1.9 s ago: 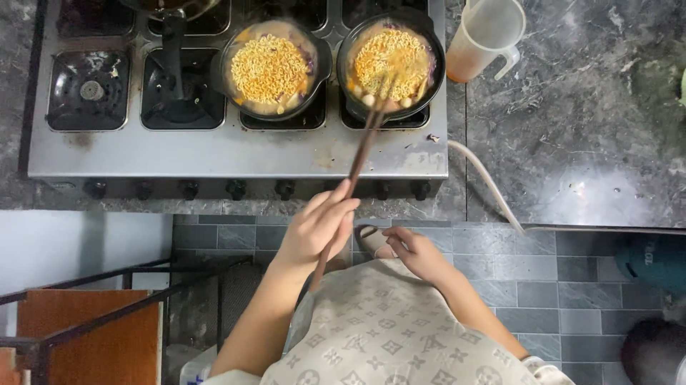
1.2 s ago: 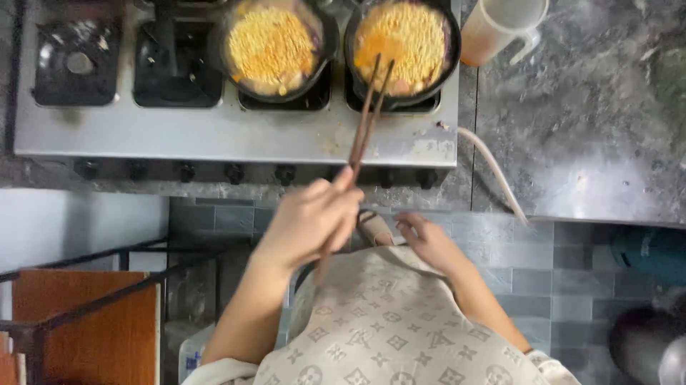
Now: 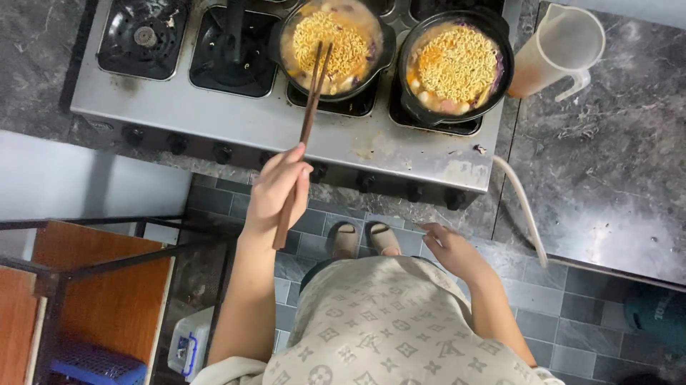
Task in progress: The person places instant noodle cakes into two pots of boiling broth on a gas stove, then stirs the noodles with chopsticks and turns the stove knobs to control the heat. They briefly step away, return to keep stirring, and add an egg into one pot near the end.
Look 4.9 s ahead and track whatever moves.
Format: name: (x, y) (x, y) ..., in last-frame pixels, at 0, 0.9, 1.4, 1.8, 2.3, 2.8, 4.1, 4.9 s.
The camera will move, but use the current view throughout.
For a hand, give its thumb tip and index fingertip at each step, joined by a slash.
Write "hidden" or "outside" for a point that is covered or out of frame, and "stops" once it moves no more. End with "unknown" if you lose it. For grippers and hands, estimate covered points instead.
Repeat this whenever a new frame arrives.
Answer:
pair of long wooden chopsticks: (303, 144) (296, 146) (303, 143) (307, 139) (318, 153) (323, 155) (406, 166) (410, 150)
left hand: (303, 168)/(304, 167) (303, 174)/(300, 171) (316, 179)/(312, 174) (318, 174)/(314, 171) (323, 178)/(322, 174) (330, 187)/(329, 183) (408, 199)/(406, 190) (404, 163)/(404, 165)
right hand: (425, 239)/(422, 228) (415, 250)/(414, 239) (438, 345)/(411, 337) (379, 367)/(358, 365) (359, 258)/(335, 255) (386, 269)/(383, 269) (398, 249)/(391, 247) (407, 253)/(403, 247)

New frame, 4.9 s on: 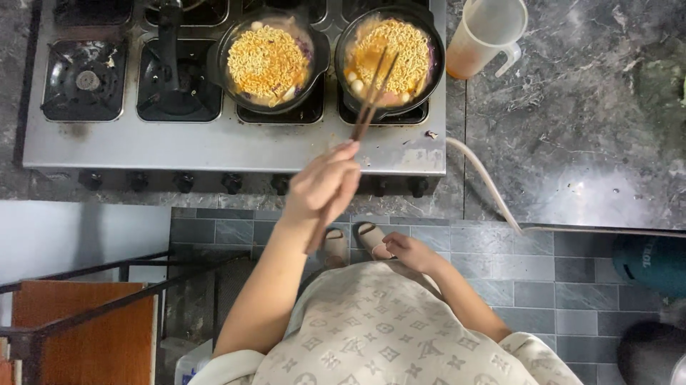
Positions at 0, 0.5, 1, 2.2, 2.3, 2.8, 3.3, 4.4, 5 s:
pair of long wooden chopsticks: (353, 148) (376, 144) (371, 149) (350, 179) (374, 183) (511, 231) (518, 224) (511, 227) (496, 218)
left hand: (349, 162)/(350, 163) (373, 186)/(373, 183) (367, 182)/(369, 182) (353, 203)/(353, 206) (377, 222)/(376, 224) (397, 213)/(381, 211) (389, 189)/(381, 202) (392, 188)/(385, 203) (346, 197)/(345, 206)
right hand: (388, 247)/(384, 242) (391, 246)/(388, 243) (389, 247)/(385, 243) (401, 221)/(401, 226) (414, 219)/(409, 225) (516, 212)/(512, 232) (522, 209)/(519, 231) (511, 213)/(511, 236) (495, 204)/(495, 225)

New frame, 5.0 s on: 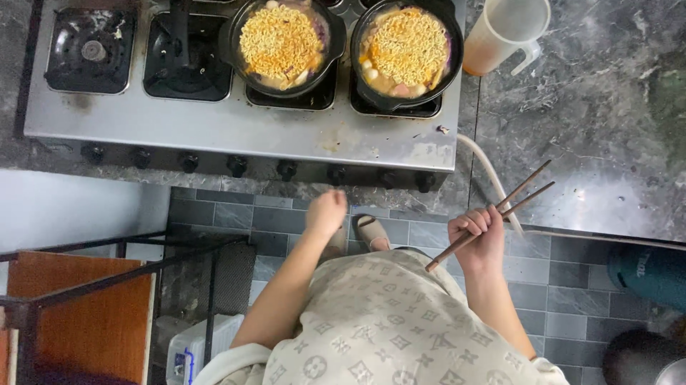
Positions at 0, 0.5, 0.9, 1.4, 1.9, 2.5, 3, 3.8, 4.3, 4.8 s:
pair of long wooden chopsticks: (491, 219) (493, 228) (495, 228) (495, 228) (495, 230) (484, 224) (462, 218) (468, 219) stops
left hand: (342, 191)/(340, 199) (390, 178)/(378, 188) (390, 178)/(378, 187) (389, 179)/(377, 187) (392, 178)/(378, 184) (293, 166)/(289, 178) (294, 171)/(287, 179) (292, 170)/(303, 181) (292, 174)/(287, 182) (294, 175)/(288, 182)
right hand: (491, 205)/(490, 226) (496, 214)/(493, 234) (496, 214)/(493, 236) (495, 215)/(493, 236) (495, 216)/(493, 238) (485, 211)/(483, 232) (460, 203)/(461, 225) (468, 204)/(468, 226) (470, 207)/(470, 228) (472, 208)/(471, 229)

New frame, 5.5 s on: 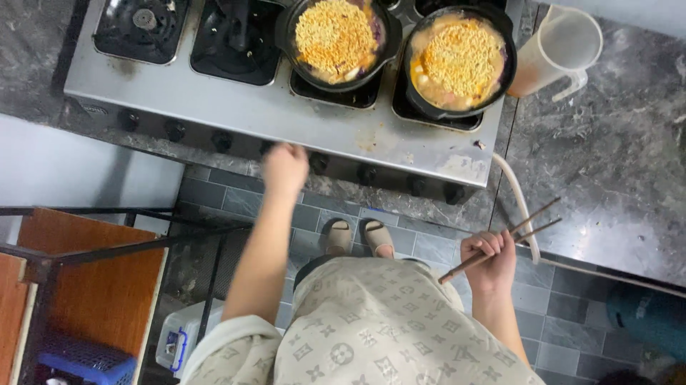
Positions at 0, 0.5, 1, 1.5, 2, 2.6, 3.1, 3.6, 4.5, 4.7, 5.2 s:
pair of long wooden chopsticks: (502, 242) (503, 257) (511, 207) (347, 166) (339, 244) (379, 375) outside outside outside outside outside
left hand: (295, 140)/(290, 149) (221, 18)/(231, 30) (222, 86)/(197, 71) (311, 269)/(308, 261) (365, 331)/(335, 310) outside outside outside outside outside outside
right hand: (504, 228)/(501, 248) (507, 244)/(501, 263) (482, 207)/(471, 231) (345, 213)/(352, 216) (339, 255)/(339, 267) (397, 322)/(386, 320) unknown

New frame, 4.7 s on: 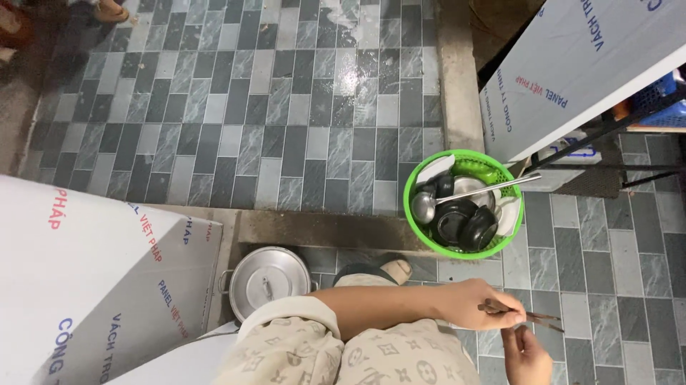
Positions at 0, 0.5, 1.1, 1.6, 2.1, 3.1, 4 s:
pair of long wooden chopsticks: (520, 313) (537, 353) (515, 327) (459, 293) (349, 217) (373, 205) outside
left hand: (516, 323)/(519, 321) (530, 361)/(535, 362) (504, 345)/(505, 345) (419, 323)/(433, 314) (288, 230)/(303, 226) (336, 223)/(335, 231) outside
right hand: (506, 326)/(513, 344) (517, 357)/(524, 374) (516, 335)/(516, 318) (491, 289)/(462, 270) (370, 213)/(352, 206) (413, 224)/(396, 220) outside

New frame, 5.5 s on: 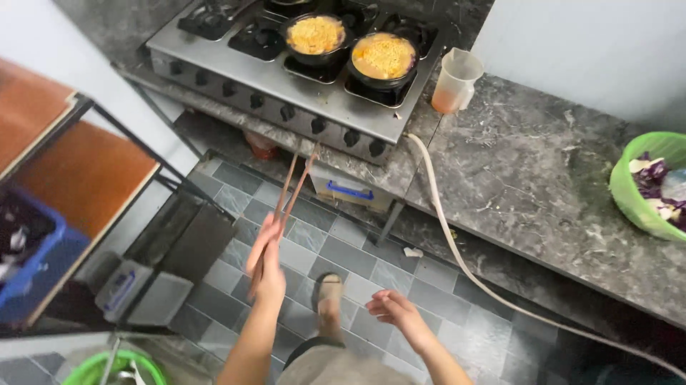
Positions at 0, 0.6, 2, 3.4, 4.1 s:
pair of long wooden chopsticks: (281, 221) (331, 95) (343, 113) (306, 86) (321, 71)
left hand: (271, 241)/(277, 227) (316, 106)/(324, 103) (326, 122)/(335, 126) (277, 74)/(290, 85) (300, 64)/(310, 71)
right hand: (385, 297)/(374, 298) (407, 200)/(398, 204) (393, 184)/(386, 187) (395, 191)/(388, 194) (391, 190)/(384, 193)

